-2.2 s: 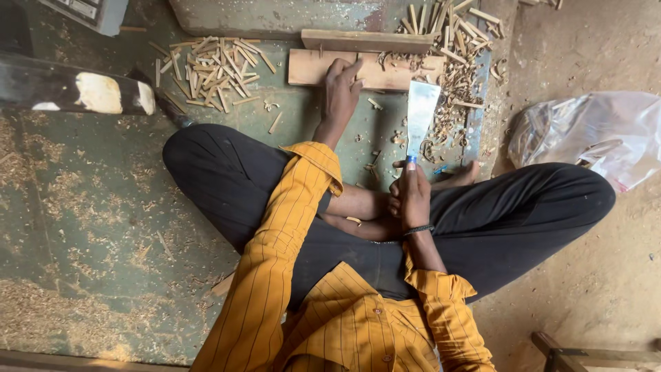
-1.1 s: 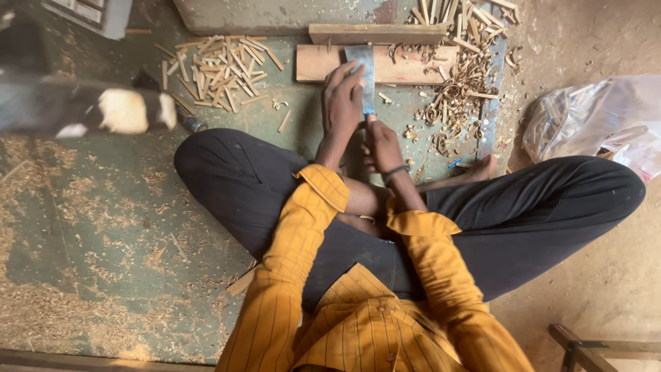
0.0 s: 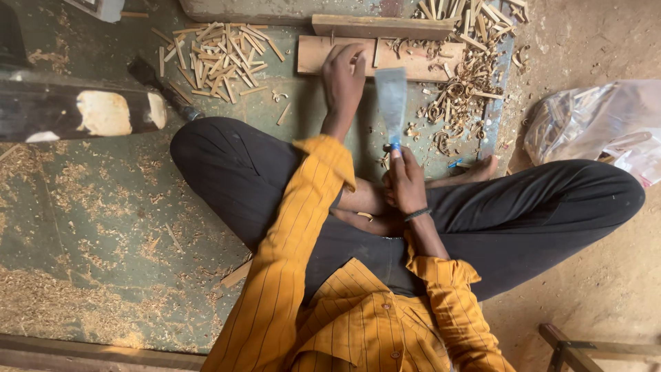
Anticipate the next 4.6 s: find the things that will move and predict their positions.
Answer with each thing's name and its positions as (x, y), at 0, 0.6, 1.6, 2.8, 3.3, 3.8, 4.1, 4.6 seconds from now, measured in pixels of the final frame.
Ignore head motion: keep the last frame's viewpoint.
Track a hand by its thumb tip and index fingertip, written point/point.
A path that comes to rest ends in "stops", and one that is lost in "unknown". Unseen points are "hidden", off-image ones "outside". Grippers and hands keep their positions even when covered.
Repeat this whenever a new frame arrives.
metal scraper with wooden handle and blue collar: (393, 127) (374, 129) (369, 99) (416, 124) (437, 122) (479, 137) (456, 127) (404, 125)
small thin wooden stick: hidden hidden hidden hidden hidden hidden (390, 62) (371, 48)
left hand: (366, 55)/(364, 46) (382, 121)/(375, 96) (373, 102)/(375, 77) (307, 50)/(316, 26) (401, 43)/(414, 34) (453, 51)/(468, 31) (366, 66)/(364, 51) (355, 55)/(354, 46)
right hand: (395, 153)/(385, 153) (378, 150)/(369, 149) (371, 131)/(365, 126) (416, 148)/(398, 152) (435, 148)/(412, 147) (473, 158)/(448, 150) (454, 151)/(427, 147) (407, 155)/(407, 141)

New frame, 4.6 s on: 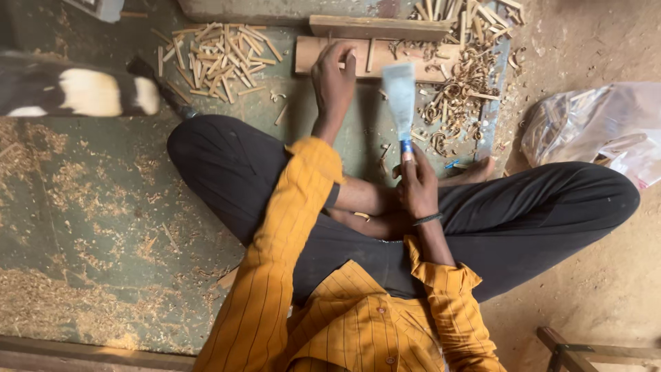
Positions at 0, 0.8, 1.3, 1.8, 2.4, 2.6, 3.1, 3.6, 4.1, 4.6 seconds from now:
metal scraper with wooden handle and blue collar: (404, 127) (377, 128) (377, 102) (378, 119) (383, 99) (402, 120) (427, 134) (418, 134) (417, 134) (435, 133)
small thin wooden stick: (371, 55) (371, 55) (371, 55) (371, 55) (371, 55) (371, 55) (375, 62) (379, 68) (376, 60) (374, 53)
left hand: (356, 57)/(355, 48) (378, 114)/(375, 104) (376, 97)/(379, 82) (383, 114)/(383, 99) (386, 94)/(393, 80) (372, 82)/(377, 67) (387, 56)/(386, 42) (379, 65)/(371, 61) (373, 57)/(368, 43) (378, 60)/(374, 56)
right hand: (407, 157)/(407, 143) (381, 153)/(380, 143) (381, 128)/(375, 126) (382, 147)/(385, 131) (392, 125)/(382, 137) (408, 144)/(396, 157) (423, 162)/(414, 156) (416, 161)/(407, 156) (416, 161)/(408, 155) (427, 163)/(424, 152)

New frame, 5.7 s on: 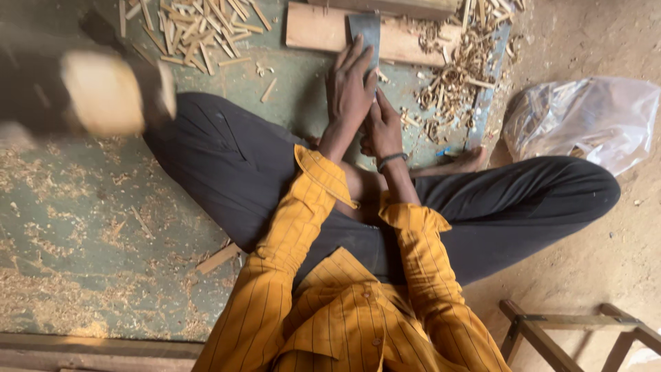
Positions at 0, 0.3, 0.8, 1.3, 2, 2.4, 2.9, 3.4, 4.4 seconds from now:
metal scraper with wooden handle and blue collar: (370, 77) (390, 80) (424, 113) (380, 115) (367, 109) (365, 76) (370, 109) (368, 79) (484, 99)
small thin wooden stick: (373, 25) (373, 25) (370, 19) (368, 25) (371, 33) (371, 33) (371, 33) (385, 51) (416, 93)
left hand: (373, 71)/(369, 48) (353, 55)/(346, 34) (375, 25)/(372, 19) (369, 25)/(365, 25) (375, 101)/(376, 77) (370, 67)/(378, 52) (379, 104)/(381, 82) (378, 72)/(382, 57) (403, 101)/(401, 93)
right hand: (373, 104)/(373, 86) (396, 113)/(387, 98) (415, 144)/(409, 132) (381, 143)/(390, 118) (366, 138)/(372, 117) (365, 109)/(371, 92) (371, 134)/(373, 118) (371, 109)/(370, 93) (436, 125)/(447, 126)

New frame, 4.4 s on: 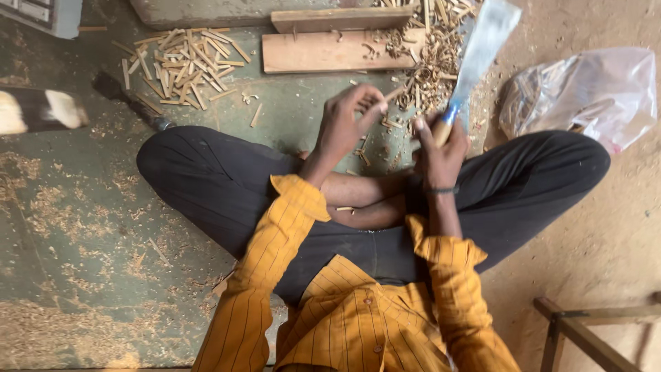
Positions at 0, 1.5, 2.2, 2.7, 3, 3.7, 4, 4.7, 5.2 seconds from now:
metal scraper with wooden handle and blue collar: (460, 91) (528, 96) (524, 97) (517, 100) (520, 101) (525, 97) (523, 94) (519, 82) (515, 80)
small thin wooden stick: hidden hidden hidden hidden hidden hidden (420, 17) (345, 55) (348, 52)
left hand: (380, 105)/(377, 99) (365, 78)/(366, 56) (400, 79)/(385, 56) (409, 36)/(421, 23) (419, 16)/(419, 28) (425, 12)/(422, 19) (416, 37)/(407, 20) (349, 72)/(343, 51) (346, 62)/(341, 53)
right hand: (417, 123)/(429, 123) (497, 116)/(493, 120) (495, 116)/(491, 119) (490, 119)/(486, 123) (493, 120)/(488, 124) (497, 117)/(491, 123) (497, 114)/(490, 122) (489, 108)/(489, 117) (488, 107)/(488, 112)

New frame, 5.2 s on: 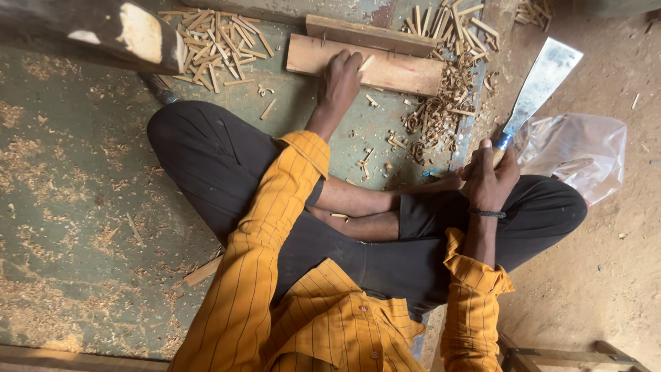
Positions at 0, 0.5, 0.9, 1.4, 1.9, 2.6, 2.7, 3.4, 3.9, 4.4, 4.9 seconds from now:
metal scraper with wooden handle and blue collar: (515, 121) (463, 131) (375, 138) (369, 138) (367, 111) (371, 129) (370, 129) (401, 139) (405, 139) (366, 137) (363, 133)
small thin wooden stick: (366, 64) (378, 56) (375, 66) (375, 66) (375, 66) (375, 66) (375, 66) (375, 66) (364, 64) stops
left hand: (361, 73)/(358, 63) (387, 62)/(378, 53) (379, 117)/(375, 101) (376, 130)/(372, 107) (369, 99)/(373, 80) (378, 122)/(375, 98) (378, 119)/(377, 99) (364, 81)/(364, 66) (364, 72)/(361, 66) (361, 116)/(362, 103) (365, 117)/(369, 105)
right hand: (488, 141)/(486, 146) (442, 159)/(445, 152) (376, 164)/(378, 150) (372, 160)/(367, 154) (370, 133)/(360, 142) (374, 147)/(365, 160) (373, 148)/(365, 159) (402, 163)/(381, 175) (400, 161)/(384, 172) (368, 159)/(360, 162) (365, 152)/(362, 161)

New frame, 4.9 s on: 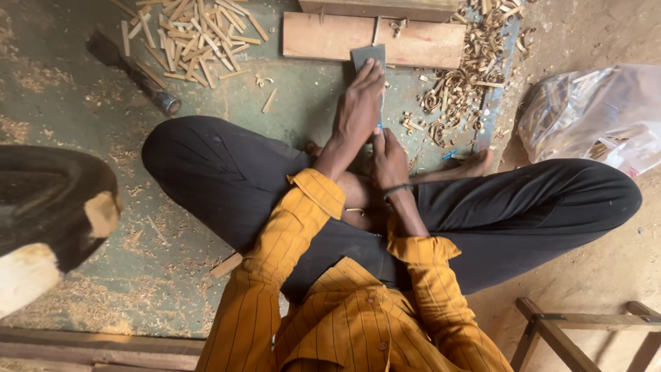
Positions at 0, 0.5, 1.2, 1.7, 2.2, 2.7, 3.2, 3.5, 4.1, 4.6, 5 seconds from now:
metal scraper with wooden handle and blue collar: (376, 107) (370, 102) (375, 80) (443, 121) (470, 120) (549, 130) (525, 127) (527, 115) (478, 109) (375, 118) (374, 106)
small thin wooden stick: hidden hidden hidden hidden hidden hidden hidden (336, 43) (371, 28) stops
left hand: (377, 89)/(381, 74) (377, 94)/(376, 73) (383, 68)/(386, 49) (379, 37)/(370, 19) (253, 12)/outside outside unknown
right hand: (379, 130)/(376, 139) (376, 122)/(368, 136) (382, 103)/(375, 124) (439, 148)/(418, 166) (467, 139)/(442, 151) (529, 154)/(502, 159) (512, 154)/(485, 160) (513, 137)/(486, 145) (453, 146)/(458, 136) (380, 142)/(379, 139) (379, 126)/(380, 136)

